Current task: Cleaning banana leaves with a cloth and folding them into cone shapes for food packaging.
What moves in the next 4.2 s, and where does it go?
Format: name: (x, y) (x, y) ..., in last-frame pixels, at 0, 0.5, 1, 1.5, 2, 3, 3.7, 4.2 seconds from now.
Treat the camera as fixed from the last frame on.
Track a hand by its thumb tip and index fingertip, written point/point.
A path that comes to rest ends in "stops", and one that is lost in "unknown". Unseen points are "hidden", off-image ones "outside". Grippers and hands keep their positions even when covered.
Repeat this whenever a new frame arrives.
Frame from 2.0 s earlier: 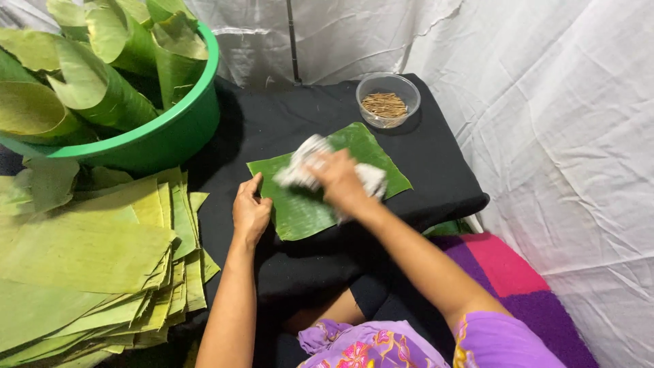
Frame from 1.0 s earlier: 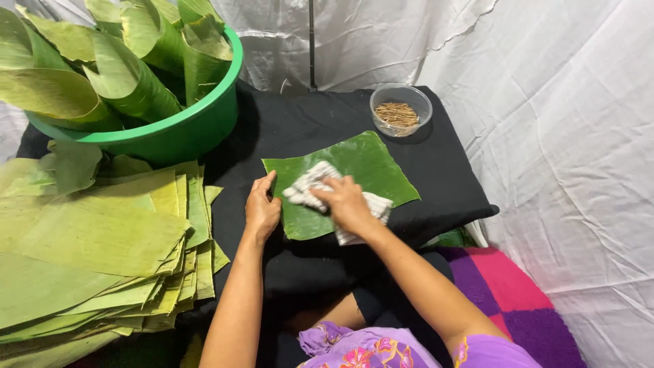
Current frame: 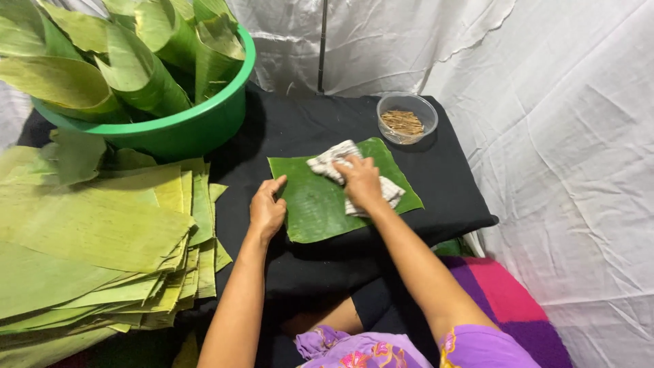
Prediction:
white checkered cloth: (354, 177) (352, 194) (407, 191) (336, 179) (343, 199) (315, 213) (451, 191) (466, 195)
green banana leaf piece: (332, 194) (340, 188) (332, 187) (339, 186) (341, 186) (341, 183) (336, 189) (381, 200)
left hand: (281, 204)/(286, 176) (286, 198)/(283, 173) (281, 202)/(281, 172) (280, 204)/(282, 173) (284, 208)/(281, 174) (255, 178)/(265, 173) (281, 200)/(277, 172) (322, 220)/(318, 233)
right hand: (351, 179)/(333, 167) (352, 201)/(332, 183) (410, 191)/(390, 180) (327, 177)/(311, 169) (344, 216)/(322, 193) (305, 214)/(285, 213) (444, 185)/(428, 177) (469, 169)/(430, 175)

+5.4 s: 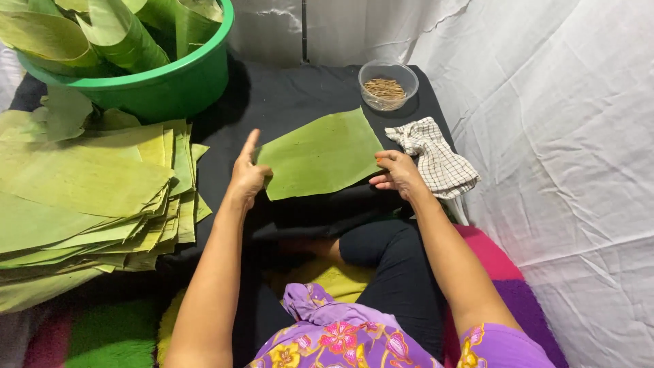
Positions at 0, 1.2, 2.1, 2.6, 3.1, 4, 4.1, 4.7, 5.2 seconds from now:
green banana leaf piece: (321, 155) (311, 151) (315, 146) (315, 147) (324, 166) (319, 163) (320, 154) (318, 136) (321, 146)
left hand: (268, 175)/(253, 130) (257, 144)/(259, 125) (263, 132)/(261, 125) (270, 137)/(263, 116) (301, 138)/(300, 118) (296, 127)/(298, 122) (292, 121)/(294, 115) (279, 114)/(279, 103) (277, 126)/(280, 114)
right hand: (379, 161)/(378, 154) (366, 147)/(377, 123) (388, 100)/(368, 128) (376, 108)/(375, 111) (359, 108)/(362, 113) (355, 142)/(353, 152) (369, 132)/(368, 146) (343, 123)/(353, 109) (334, 110)/(336, 86)

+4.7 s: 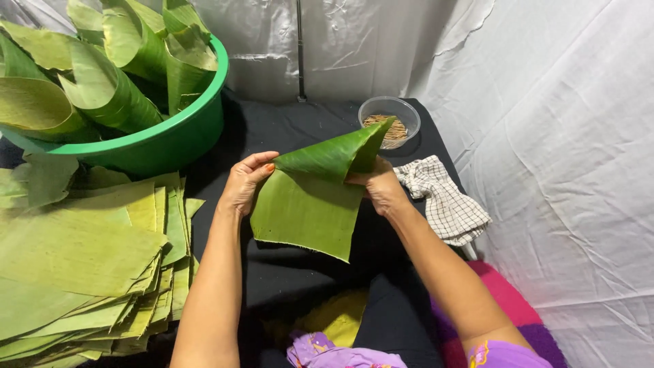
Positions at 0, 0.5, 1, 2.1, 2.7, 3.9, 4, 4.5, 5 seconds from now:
green banana leaf piece: (317, 189) (320, 201) (317, 190) (329, 188) (332, 174) (326, 164) (326, 164) (319, 152) (321, 148)
left hand: (274, 167)/(274, 154) (273, 177)/(275, 165) (271, 177)/(273, 164) (277, 179)/(277, 167) (288, 191)/(290, 182) (306, 211)/(301, 196) (308, 218)/(312, 184) (302, 181)/(295, 147) (296, 168)/(291, 147)
right hand: (343, 177)/(352, 160) (333, 169)/(334, 144) (339, 183)/(334, 151) (357, 197)/(358, 179) (380, 146)/(377, 125) (352, 157)/(353, 143) (351, 163)/(352, 153) (343, 169)/(338, 158) (332, 176)/(328, 161)

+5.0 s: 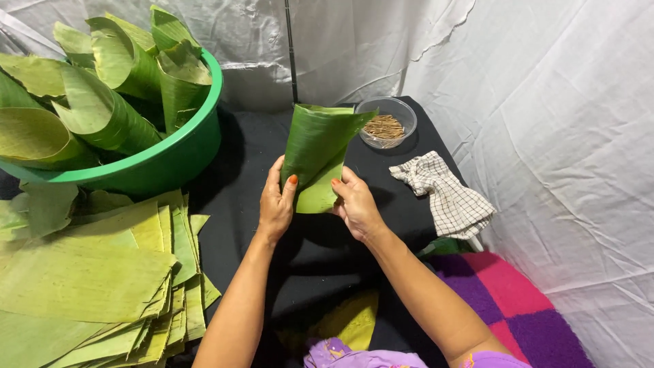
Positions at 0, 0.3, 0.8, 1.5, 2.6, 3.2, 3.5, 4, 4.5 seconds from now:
green banana leaf piece: (319, 153) (325, 152) (346, 149) (357, 148) (348, 158) (340, 169) (342, 180) (312, 150) (336, 156)
left hand: (295, 176)/(289, 155) (306, 190)/(290, 177) (322, 193)/(307, 177) (306, 189)/(324, 164) (333, 207)/(330, 180) (321, 211)/(307, 192) (331, 231)/(324, 219) (325, 200)/(315, 186) (326, 221)/(322, 199)
right hand: (332, 180)/(327, 165) (323, 169)/(325, 162) (342, 172)/(341, 161) (350, 164)/(343, 152) (363, 170)/(358, 149) (361, 167)/(362, 150) (356, 170)/(358, 150) (310, 190)/(323, 158) (318, 186)/(323, 162)

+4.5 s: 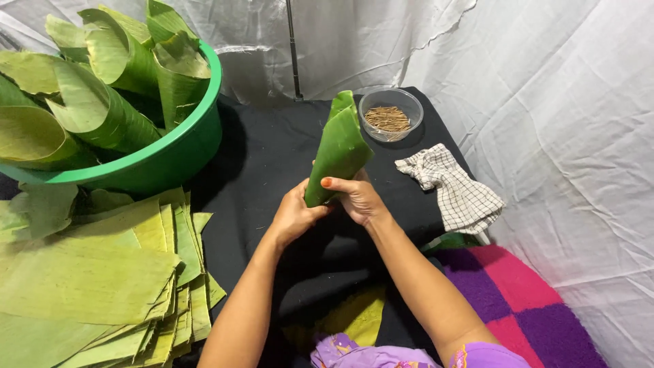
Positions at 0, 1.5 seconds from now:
left hand: (331, 215)/(326, 193) (331, 211)/(322, 172)

